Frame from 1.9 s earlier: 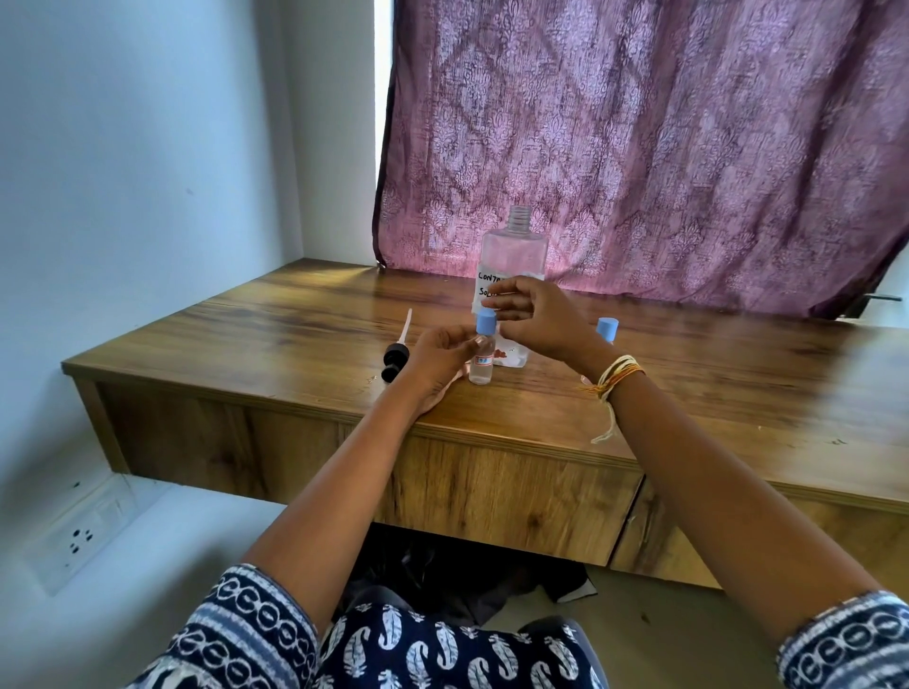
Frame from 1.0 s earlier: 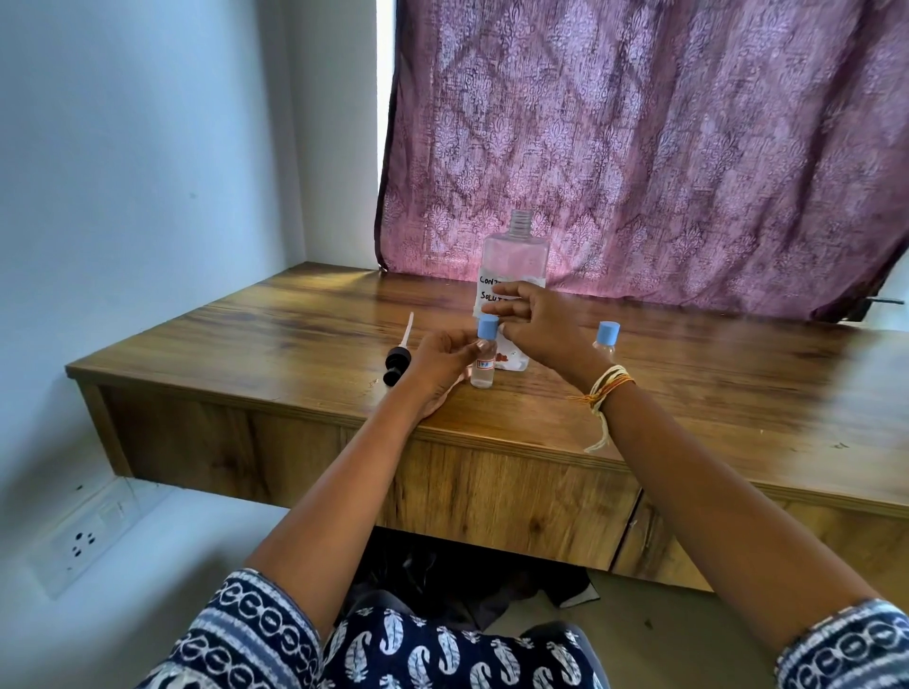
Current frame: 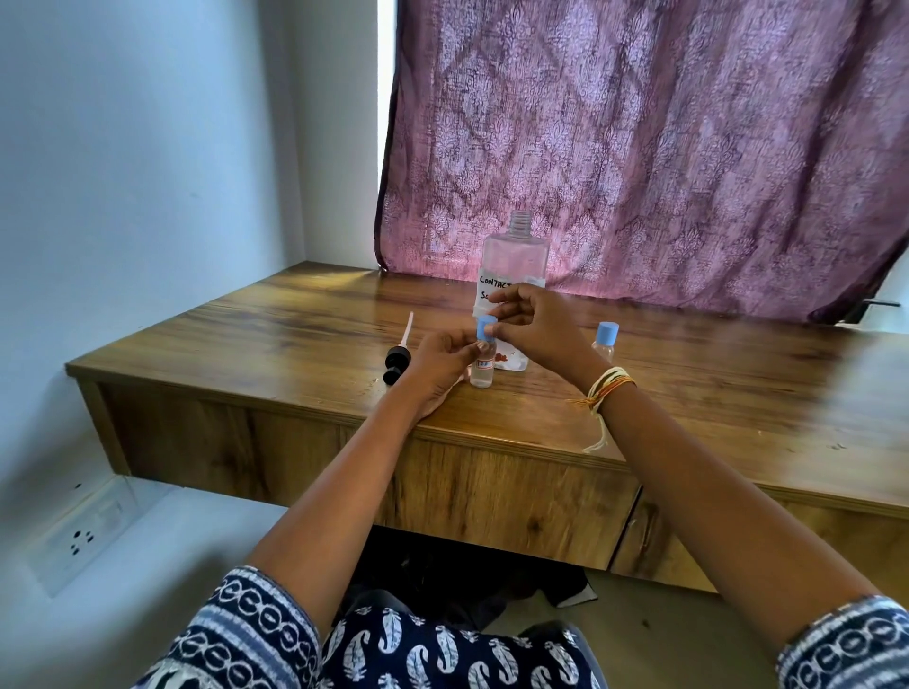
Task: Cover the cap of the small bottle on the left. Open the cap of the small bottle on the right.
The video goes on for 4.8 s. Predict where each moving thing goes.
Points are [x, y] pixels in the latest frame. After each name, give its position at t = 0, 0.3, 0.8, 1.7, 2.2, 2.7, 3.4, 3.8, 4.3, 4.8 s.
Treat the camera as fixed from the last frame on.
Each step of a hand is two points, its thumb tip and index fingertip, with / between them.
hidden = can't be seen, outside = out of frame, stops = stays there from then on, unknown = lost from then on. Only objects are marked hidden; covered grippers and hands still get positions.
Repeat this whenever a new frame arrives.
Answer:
small clear bottle: [481, 365] [483, 365] [483, 366] [493, 368] [548, 362] [550, 348] [553, 342] [553, 342] hidden hidden
blue screw cap: [486, 328] [487, 328] [487, 329] [498, 332] [554, 328] [555, 317] stops
small clear bottle: [602, 355] [602, 355] [602, 355] [602, 355] hidden hidden [596, 367] [514, 373] [495, 373] [494, 375]
blue screw cap: [606, 334] [606, 334] [606, 334] [606, 334] [606, 334] [606, 334] [602, 331] [519, 335] [499, 333] [497, 331]
left hand: [486, 348]/[490, 343] [487, 348]/[491, 341] [489, 348]/[496, 340] [496, 350]/[505, 334] [510, 367]/[514, 356] [508, 369]/[513, 359] [505, 372]/[513, 362] [500, 356]/[504, 342] [504, 363]/[502, 349] [509, 369]/[505, 356]
right hand: [491, 331]/[494, 303] [499, 331]/[492, 300] [492, 334]/[490, 308] [486, 367]/[502, 341] [543, 364]/[557, 343] [553, 351]/[563, 336] [578, 354]/[601, 341] [502, 363]/[516, 344] [493, 343]/[507, 328] [478, 339]/[501, 327]

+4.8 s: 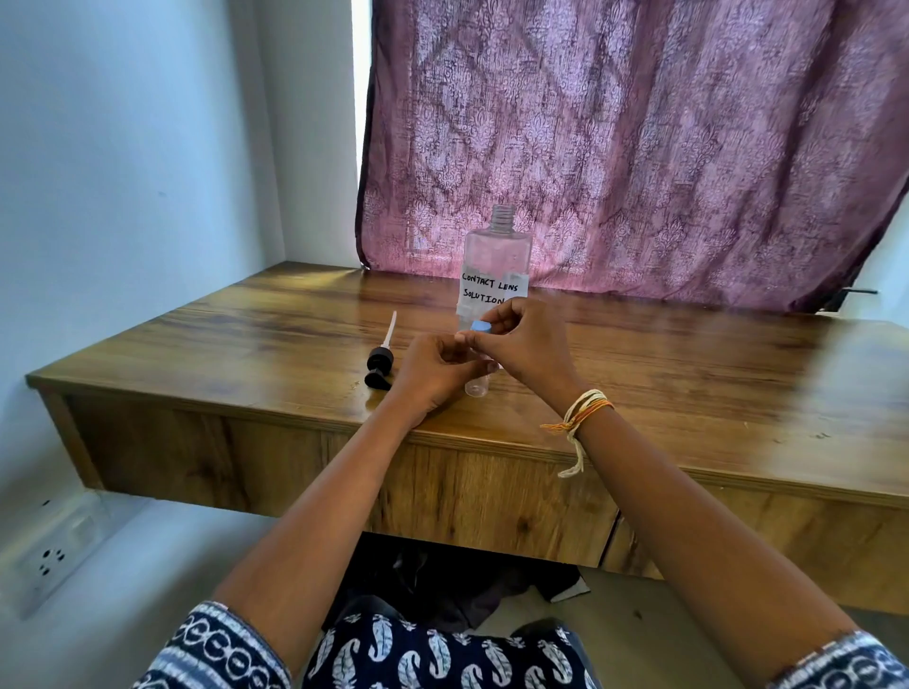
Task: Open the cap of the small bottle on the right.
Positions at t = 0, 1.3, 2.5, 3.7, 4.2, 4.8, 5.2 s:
blue screw cap: [480, 330] [481, 334] [482, 331] [483, 330] [483, 328] [504, 321] [546, 358]
right hand: [461, 338]/[485, 325] [478, 346]/[475, 315] [471, 343]/[485, 304] [471, 345]/[479, 303] [469, 343]/[478, 306] [503, 326]/[503, 310] [541, 366]/[545, 358]

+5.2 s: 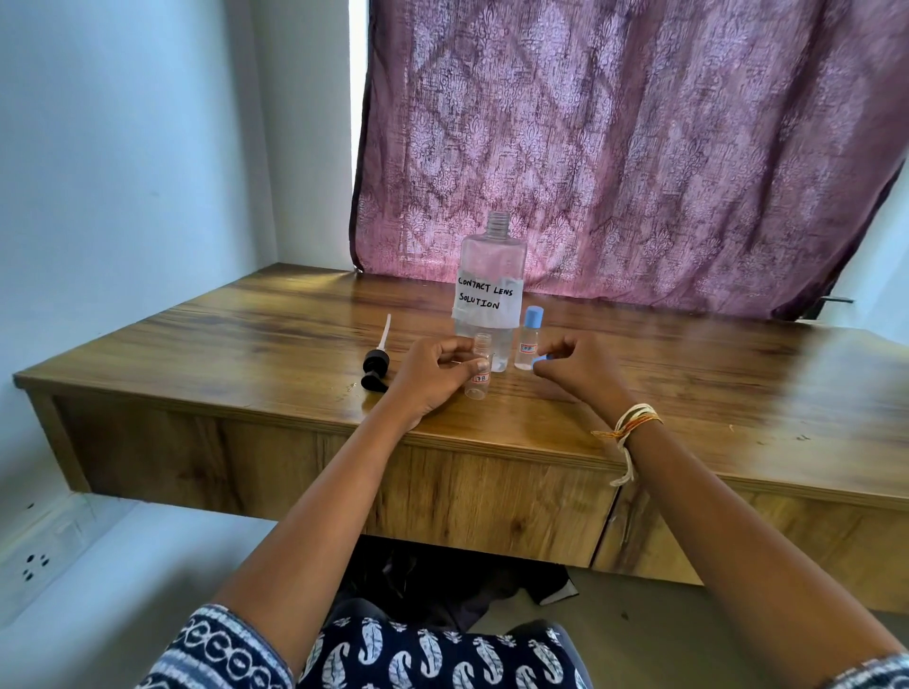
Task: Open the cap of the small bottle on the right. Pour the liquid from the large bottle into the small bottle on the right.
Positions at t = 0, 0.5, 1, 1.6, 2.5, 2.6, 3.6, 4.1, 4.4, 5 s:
small clear bottle: [479, 371] [459, 362] [449, 359] stops
large clear labeled solution bottle: [489, 291] [489, 291] [489, 291] [483, 293] [489, 288] [492, 293] [506, 299] stops
left hand: [485, 367]/[479, 347] [465, 355]/[466, 341] [455, 346]/[449, 331] [455, 345]/[452, 330] [454, 346]/[457, 327] [454, 343]/[458, 328] stops
right hand: [534, 369]/[539, 361] [540, 366]/[556, 336] [481, 297]/[525, 249] [471, 274]/[491, 244] [468, 320]/[467, 263] [470, 323]/[467, 271] [478, 317]/[461, 292] [482, 316]/[460, 293] [488, 318]/[461, 294] [493, 316]/[462, 293]

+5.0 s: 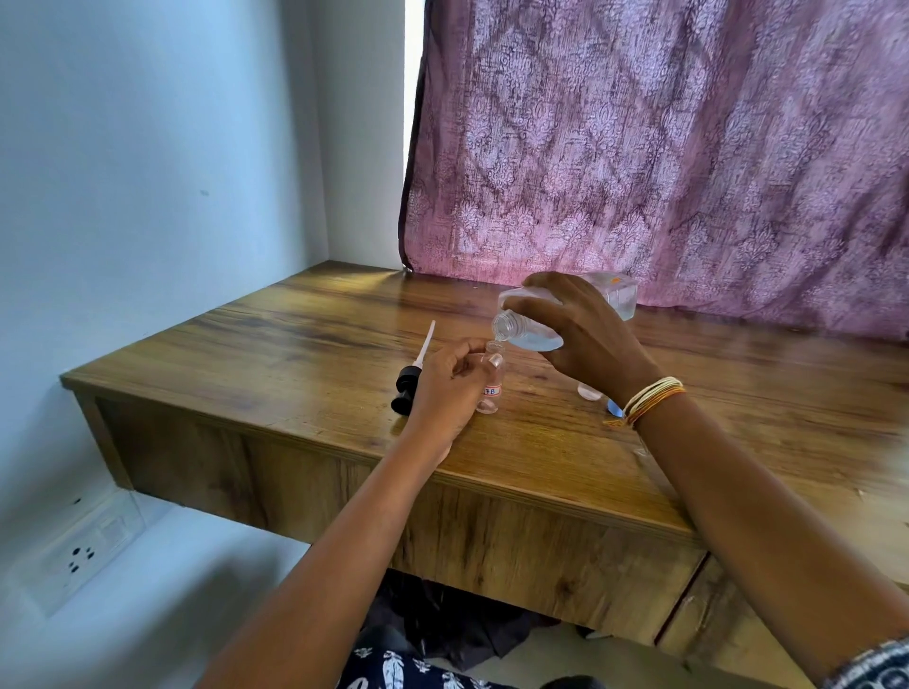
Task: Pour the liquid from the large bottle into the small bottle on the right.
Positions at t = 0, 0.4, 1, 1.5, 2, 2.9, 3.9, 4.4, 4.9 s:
large clear labeled solution bottle: [567, 308] [566, 307] [565, 307] [566, 306] [565, 306] [565, 305] [548, 319] [529, 303] [529, 305]
right hand: [547, 332]/[512, 304] [544, 331]/[510, 302] [548, 332]/[512, 302] [548, 333]/[512, 301] [550, 332]/[514, 301] [548, 332]/[512, 300] [519, 338]/[508, 297] [521, 292]/[531, 240] [527, 291]/[530, 246]

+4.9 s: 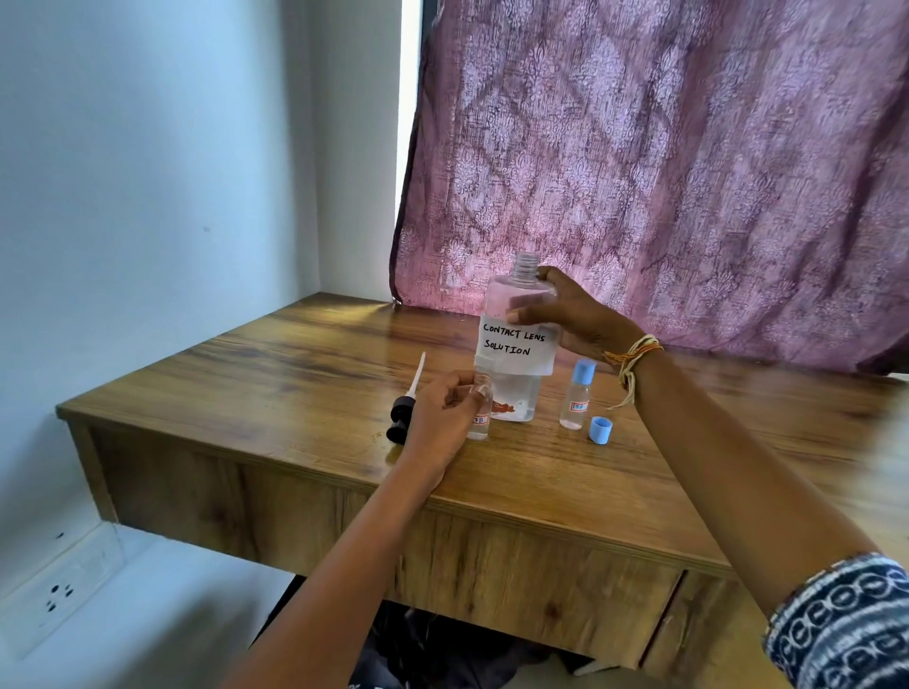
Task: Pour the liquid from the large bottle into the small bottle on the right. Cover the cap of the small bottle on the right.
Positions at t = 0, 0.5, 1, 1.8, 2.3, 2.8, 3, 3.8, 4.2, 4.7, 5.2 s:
blue screw cap: [599, 429] [599, 429] [598, 437] [505, 378] [486, 375] [488, 380] stops
left hand: [488, 387]/[490, 375] [494, 389]/[494, 378] [493, 390]/[492, 381] [493, 392]/[491, 381] [490, 393]/[489, 385] [494, 398]/[489, 390] [496, 399]/[490, 396] [500, 399]/[497, 392] [501, 398]/[500, 390] [498, 401]/[494, 396] [498, 399]/[497, 387]
right hand: [513, 326]/[516, 286] [565, 346]/[589, 290] [586, 441]/[594, 438] [507, 385]/[500, 365] [489, 382]/[478, 362] [496, 383]/[485, 361] [487, 383]/[492, 355] [490, 384]/[493, 358] [498, 385]/[494, 356] [495, 389]/[492, 352] [493, 387]/[504, 362]

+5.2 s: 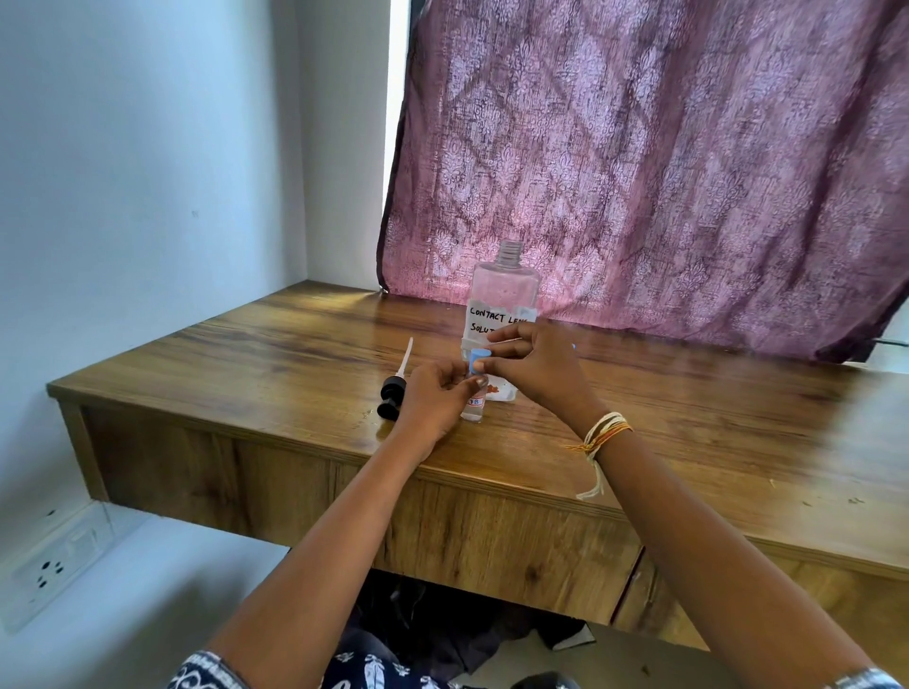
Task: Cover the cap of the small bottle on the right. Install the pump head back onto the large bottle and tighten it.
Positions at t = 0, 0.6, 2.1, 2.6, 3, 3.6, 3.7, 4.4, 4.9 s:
small clear bottle: [474, 398] [490, 403] [582, 394] stops
blue screw cap: [479, 359] [497, 366] [591, 362] stops
black pump head with tube: [393, 389] [393, 389] [399, 378] [398, 362] [438, 296] [545, 64] [557, 41] [554, 71] [515, 197]
left hand: [484, 378]/[483, 368] [496, 385]/[495, 364] [411, 396]/[400, 373] [407, 354]/[400, 347] [392, 287]/[414, 291] [482, 180]/[493, 176] [495, 184]/[506, 178] [513, 258]/[503, 234] [518, 258]/[502, 243]
right hand: [479, 366]/[490, 344] [490, 414]/[498, 389] [492, 393]/[487, 388] [411, 381]/[392, 336] [414, 307]/[422, 299] [528, 72]/[536, 89] [539, 52]/[546, 69] [531, 90]/[543, 98] [494, 212]/[506, 205]

